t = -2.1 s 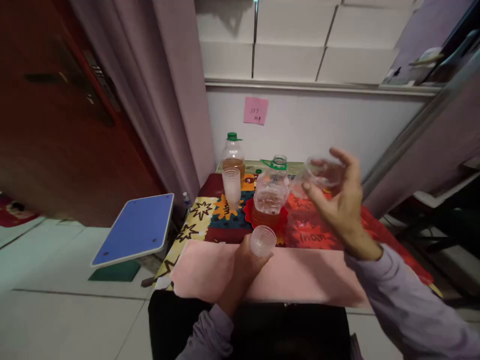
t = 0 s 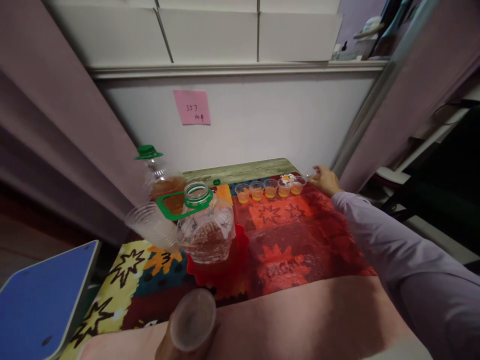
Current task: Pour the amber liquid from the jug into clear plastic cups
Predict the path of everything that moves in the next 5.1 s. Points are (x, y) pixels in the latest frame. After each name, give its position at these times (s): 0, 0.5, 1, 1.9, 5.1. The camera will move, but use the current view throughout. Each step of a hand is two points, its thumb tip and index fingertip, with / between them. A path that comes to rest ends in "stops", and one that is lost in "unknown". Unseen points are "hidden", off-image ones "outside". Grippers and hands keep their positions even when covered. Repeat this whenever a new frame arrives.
stack of clear plastic cups: hidden hidden (196, 319) (207, 319) (209, 310)
clear plastic cup: (308, 178) (307, 178) (308, 179) outside hidden
clear plastic cup: (297, 185) (297, 185) (297, 185) (297, 185) (226, 168)
right hand: (308, 179)/(312, 169) (309, 178)/(306, 168) (307, 177)/(300, 169) (227, 341)/(214, 291) (225, 184)/(208, 151)

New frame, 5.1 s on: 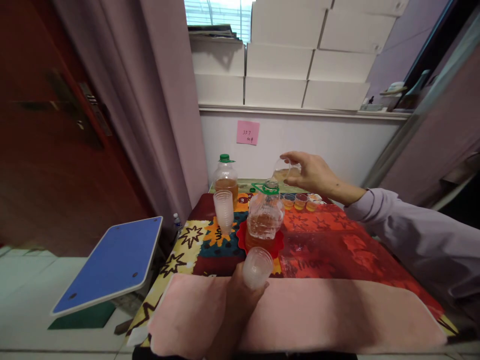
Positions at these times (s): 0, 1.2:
clear plastic cup: (285, 171) (301, 174)
right hand: (288, 179)/(279, 159) (287, 189)/(298, 150)

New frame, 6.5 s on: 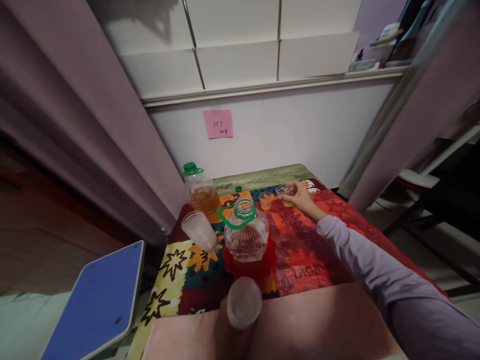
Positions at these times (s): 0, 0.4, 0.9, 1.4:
clear plastic cup: (286, 195) (278, 194) stops
right hand: (277, 197)/(285, 188) (272, 196)/(273, 185) stops

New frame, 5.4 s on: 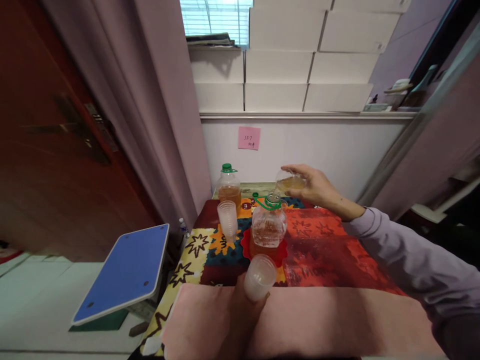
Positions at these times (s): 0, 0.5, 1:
clear plastic cup: (289, 183) (287, 183) (280, 189)
right hand: (286, 192)/(280, 169) (287, 190)/(276, 169) (284, 194)/(269, 175)

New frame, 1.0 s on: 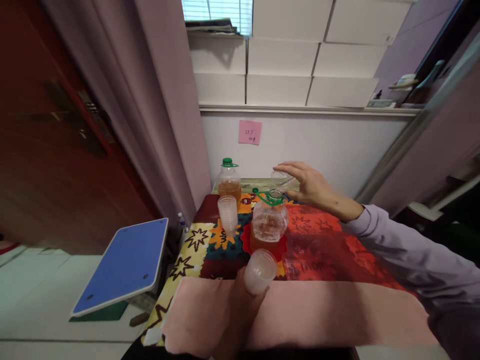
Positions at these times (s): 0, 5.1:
left hand: (263, 278)/(254, 267) (250, 203)/(248, 196)

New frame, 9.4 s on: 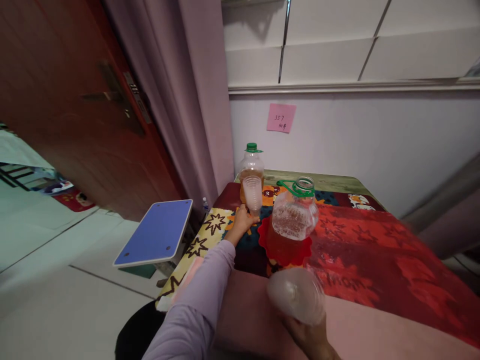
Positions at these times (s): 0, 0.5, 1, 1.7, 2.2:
stack of clear plastic cups: hidden (296, 289) (248, 241) (240, 196) hidden
left hand: (259, 222)/(251, 209) (292, 331)/(284, 264) (257, 253)/(247, 234) (250, 210)/(239, 206) unknown

